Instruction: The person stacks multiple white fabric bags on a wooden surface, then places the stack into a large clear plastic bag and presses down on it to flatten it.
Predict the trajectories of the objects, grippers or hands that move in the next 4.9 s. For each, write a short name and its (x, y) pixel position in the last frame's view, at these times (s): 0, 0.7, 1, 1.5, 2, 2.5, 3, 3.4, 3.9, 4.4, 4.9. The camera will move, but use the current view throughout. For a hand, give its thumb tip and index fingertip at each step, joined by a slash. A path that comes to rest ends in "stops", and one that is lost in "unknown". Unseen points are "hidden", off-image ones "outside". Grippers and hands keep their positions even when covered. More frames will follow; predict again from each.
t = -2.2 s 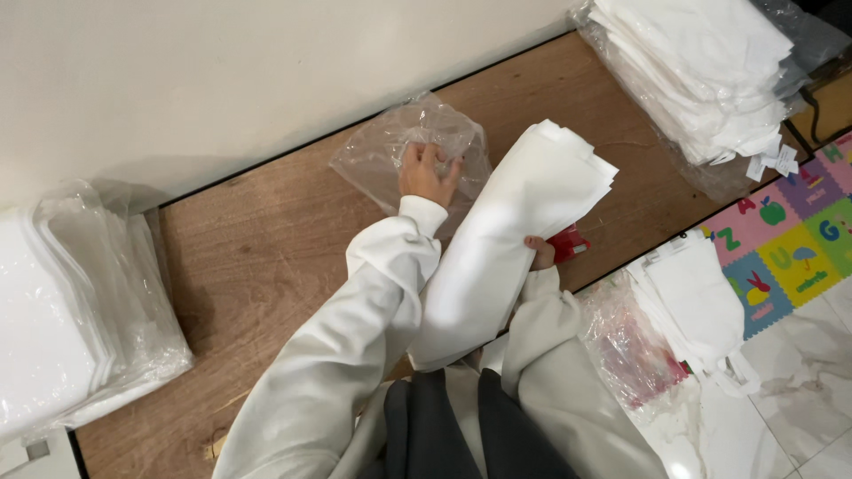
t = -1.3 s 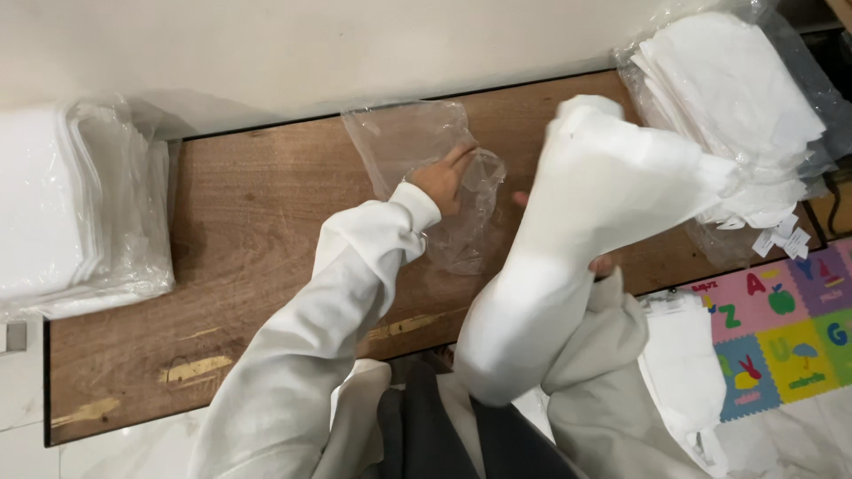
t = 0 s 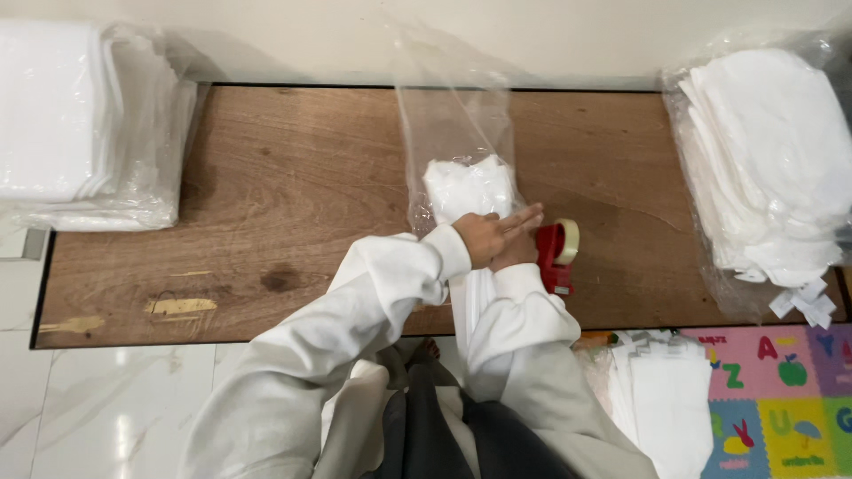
stack of white fabric bags: (471, 246) (398, 211) (399, 193) (379, 180) (381, 178) (374, 171) (378, 166) (393, 157) (395, 159) (388, 152) (383, 152)
clear plastic bag: (457, 146) (421, 104) (409, 165) (378, 161) (385, 167) (382, 161) (380, 168) (390, 165) (392, 164) (386, 163) (384, 163)
left hand: (496, 241)/(534, 217) (354, 113)/(335, 111) (394, 202)/(404, 211) (412, 216)/(414, 201) (361, 232)/(335, 187) (377, 230)/(345, 222) (348, 217)/(315, 209) (341, 254)/(311, 205) (329, 271)/(329, 223) (397, 266)/(394, 242) (399, 275)/(395, 247)
right hand: (493, 240)/(519, 220) (379, 158)/(425, 153) (392, 150)/(459, 124) (362, 160)/(409, 125) (362, 149)/(398, 104) (367, 104)/(408, 93) (369, 250)/(375, 214) (405, 238)/(412, 214) (427, 257)/(414, 225) (410, 232)/(407, 225) (412, 244)/(404, 225)

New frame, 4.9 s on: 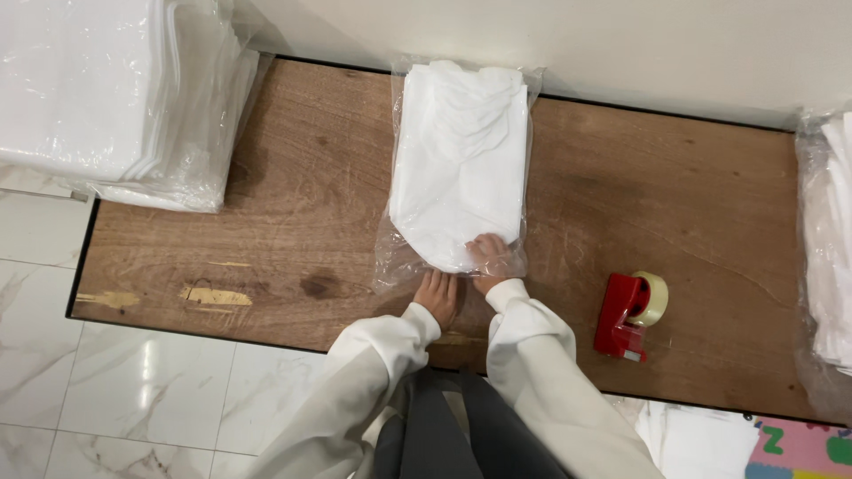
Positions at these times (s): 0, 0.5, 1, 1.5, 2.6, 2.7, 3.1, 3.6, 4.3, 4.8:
stack of white fabric bags: (459, 164) (461, 161) (460, 165) (461, 163) (457, 162) (456, 161) (458, 157) (459, 157) (463, 160) (460, 147)
left hand: (453, 303)/(455, 272) (443, 296)/(441, 270) (449, 307)/(442, 276) (458, 287)/(438, 257) (457, 309)/(441, 262) (457, 310)/(440, 262) (469, 302)/(444, 257) (458, 290)/(436, 257) (430, 318)/(427, 282) (450, 231)/(444, 229)
right hand: (475, 272)/(469, 250) (474, 270)/(470, 245) (462, 275)/(466, 239) (456, 282)/(467, 242) (460, 264)/(458, 242) (461, 256)/(455, 243) (442, 265)/(455, 241) (466, 265)/(459, 243) (478, 265)/(467, 249) (465, 241)/(475, 217)

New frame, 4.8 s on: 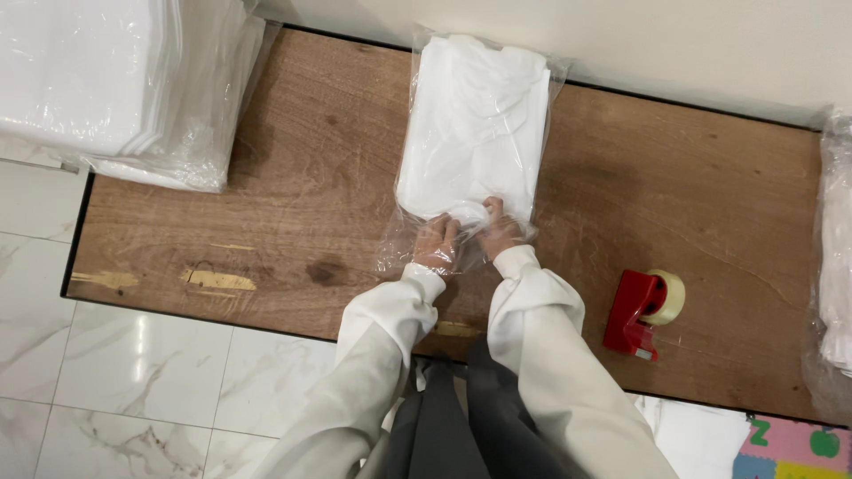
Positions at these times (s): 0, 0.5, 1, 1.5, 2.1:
clear plastic bag: (471, 152) (479, 157) (475, 155) (477, 161) (479, 167)
left hand: (460, 221)/(453, 218) (473, 221)/(461, 188) (456, 205)/(453, 173) (468, 233)/(465, 209) (446, 339)/(451, 317)
right hand: (475, 231)/(486, 206) (472, 234)/(485, 201) (488, 249)/(498, 212) (477, 253)/(481, 221) (472, 219)/(481, 207)

